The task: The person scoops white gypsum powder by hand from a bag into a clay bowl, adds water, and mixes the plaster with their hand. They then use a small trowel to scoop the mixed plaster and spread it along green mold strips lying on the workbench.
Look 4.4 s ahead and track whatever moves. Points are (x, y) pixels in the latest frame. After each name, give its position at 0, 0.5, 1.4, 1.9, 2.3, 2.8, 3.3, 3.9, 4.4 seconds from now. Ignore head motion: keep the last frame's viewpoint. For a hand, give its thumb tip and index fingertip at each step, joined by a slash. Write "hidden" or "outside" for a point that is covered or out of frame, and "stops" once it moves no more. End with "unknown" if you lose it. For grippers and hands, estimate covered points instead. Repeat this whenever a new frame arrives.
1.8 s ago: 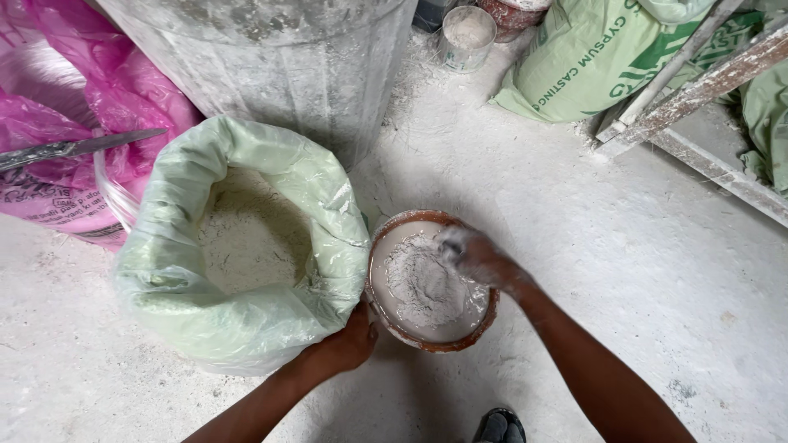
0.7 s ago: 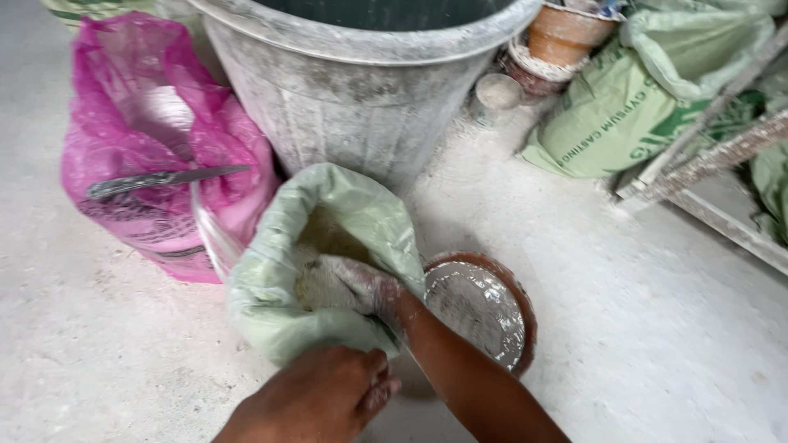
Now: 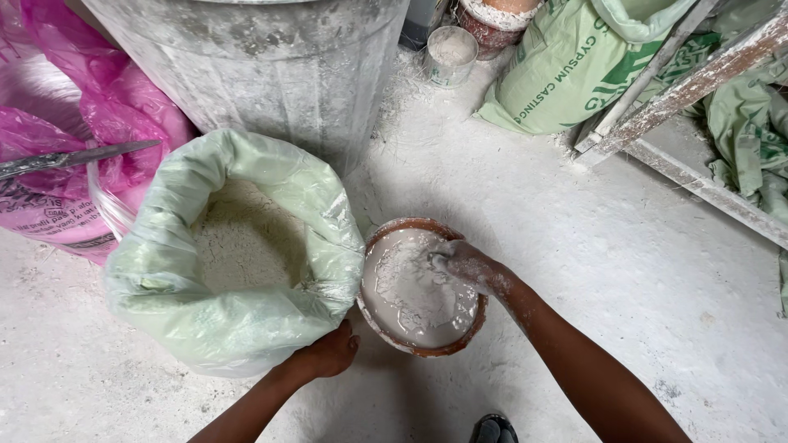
terracotta mixing bowl: (421, 287) (421, 289) outside hidden hidden outside outside outside (684, 166)
left hand: (355, 338)/(345, 332) (371, 308)/(365, 306) (477, 428)/(463, 426) outside outside outside outside outside outside
right hand: (426, 264)/(421, 263) (462, 252)/(468, 264) (771, 401)/(782, 430) outside outside outside outside outside outside

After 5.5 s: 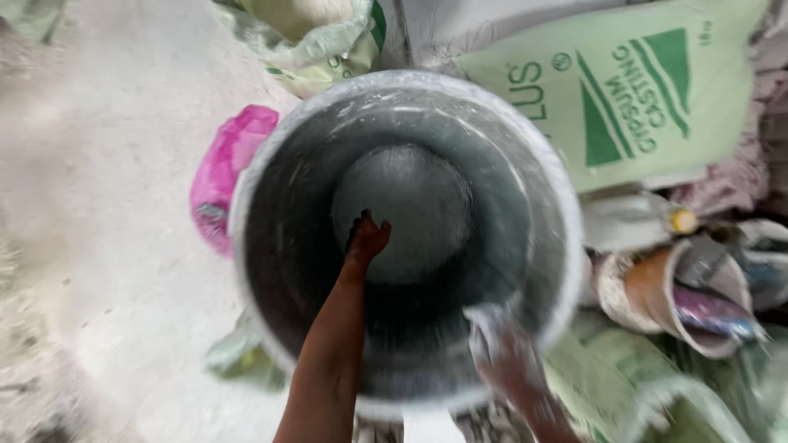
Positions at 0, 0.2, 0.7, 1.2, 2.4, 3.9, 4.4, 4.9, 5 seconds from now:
bunch of white fiberglass strands: (401, 214) (401, 214) (407, 222) (418, 216) (405, 353) outside hidden hidden hidden
left hand: (392, 222)/(370, 208) (393, 192)/(358, 176) (417, 236)/(414, 231) (391, 254)/(391, 242) (383, 301)/(349, 243) (343, 266)/(355, 224) (330, 281)/(354, 259) (380, 312)/(380, 272) (366, 293)/(367, 259)
right hand: (481, 333)/(476, 317) (479, 335)/(477, 319) (491, 358)/(490, 341) (500, 299)/(497, 279) (532, 324)/(523, 281) (491, 303)/(490, 276) (528, 321)/(516, 295) (541, 327)/(529, 299) (547, 325)/(532, 298)

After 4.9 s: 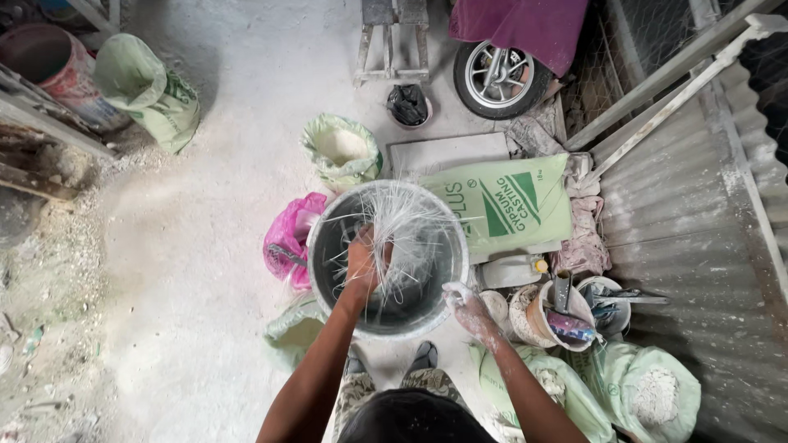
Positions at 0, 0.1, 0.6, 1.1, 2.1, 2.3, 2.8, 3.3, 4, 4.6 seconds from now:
bunch of white fiberglass strands: (393, 231) (382, 228) (404, 235) (409, 238) hidden hidden hidden hidden hidden hidden
left hand: (387, 241)/(387, 233) (384, 236)/(384, 229) (394, 225)/(397, 205) (408, 217)/(405, 194) outside outside outside outside outside outside
right hand: (449, 296)/(445, 287) (452, 296)/(446, 286) (454, 295)/(448, 281) (476, 329)/(469, 311) outside outside outside outside outside outside

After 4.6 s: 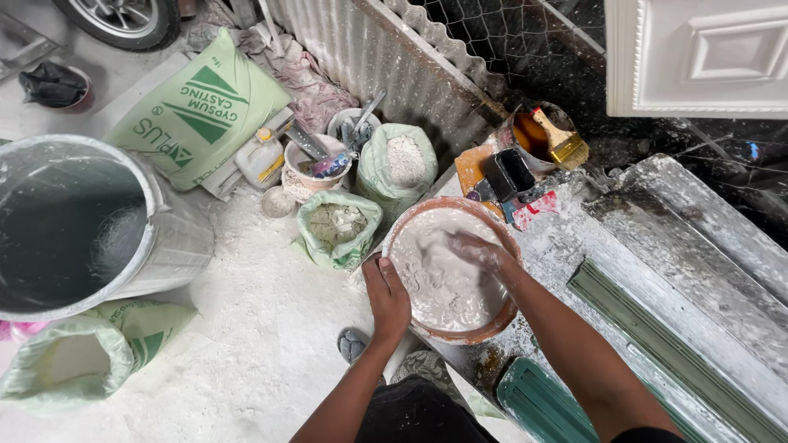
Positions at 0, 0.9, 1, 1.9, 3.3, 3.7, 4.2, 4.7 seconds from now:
right hand: (438, 241)/(441, 243) (425, 276)/(436, 279) (423, 275)/(433, 278) (407, 269)/(419, 268) (436, 254)/(434, 259) (417, 281)/(426, 283) (417, 277)/(426, 277) (419, 266)/(423, 261)

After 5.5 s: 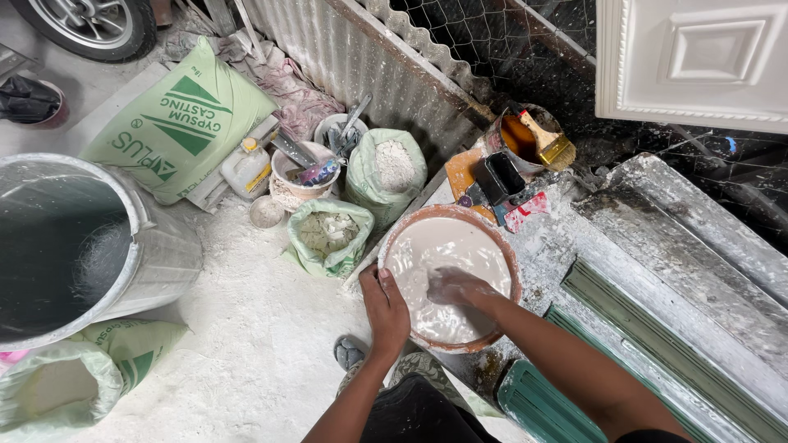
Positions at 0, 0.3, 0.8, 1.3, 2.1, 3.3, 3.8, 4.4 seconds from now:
right hand: (433, 289)/(432, 279) (426, 291)/(429, 288) (434, 281)/(432, 277) (433, 281)/(432, 282) (422, 285)/(422, 285) (409, 286)/(409, 290) (429, 283)/(425, 284) (427, 294)/(421, 293)

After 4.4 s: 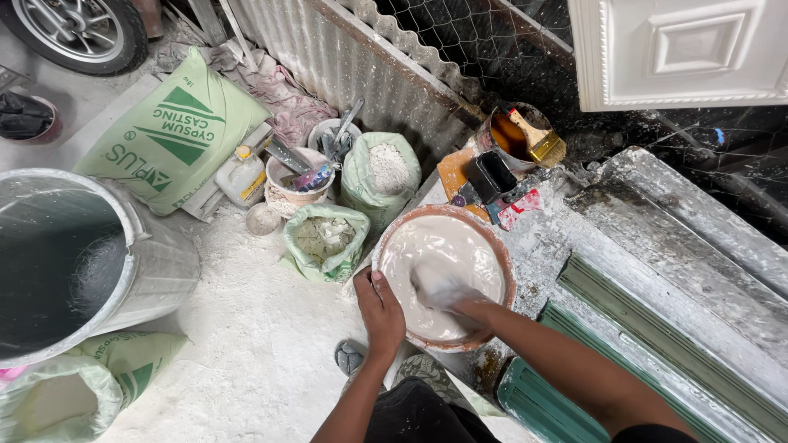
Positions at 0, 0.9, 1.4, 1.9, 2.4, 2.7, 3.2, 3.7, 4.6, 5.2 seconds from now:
left hand: (378, 274)/(376, 267) (377, 273)/(374, 267) (378, 273)/(375, 266) (380, 275)/(376, 266) (380, 272)/(377, 267) (377, 272)/(376, 265) (367, 267)/(370, 264) (359, 264)/(364, 261) (357, 263)/(356, 253) (356, 263)/(356, 253)
right hand: (425, 295)/(420, 295) (426, 293)/(420, 289) (432, 288)/(430, 286) (434, 296)/(432, 294) (429, 290)/(430, 291) (430, 301)/(433, 298) (400, 283)/(406, 282) (402, 272)/(404, 276) (385, 291)/(397, 286) (393, 288)/(399, 281)

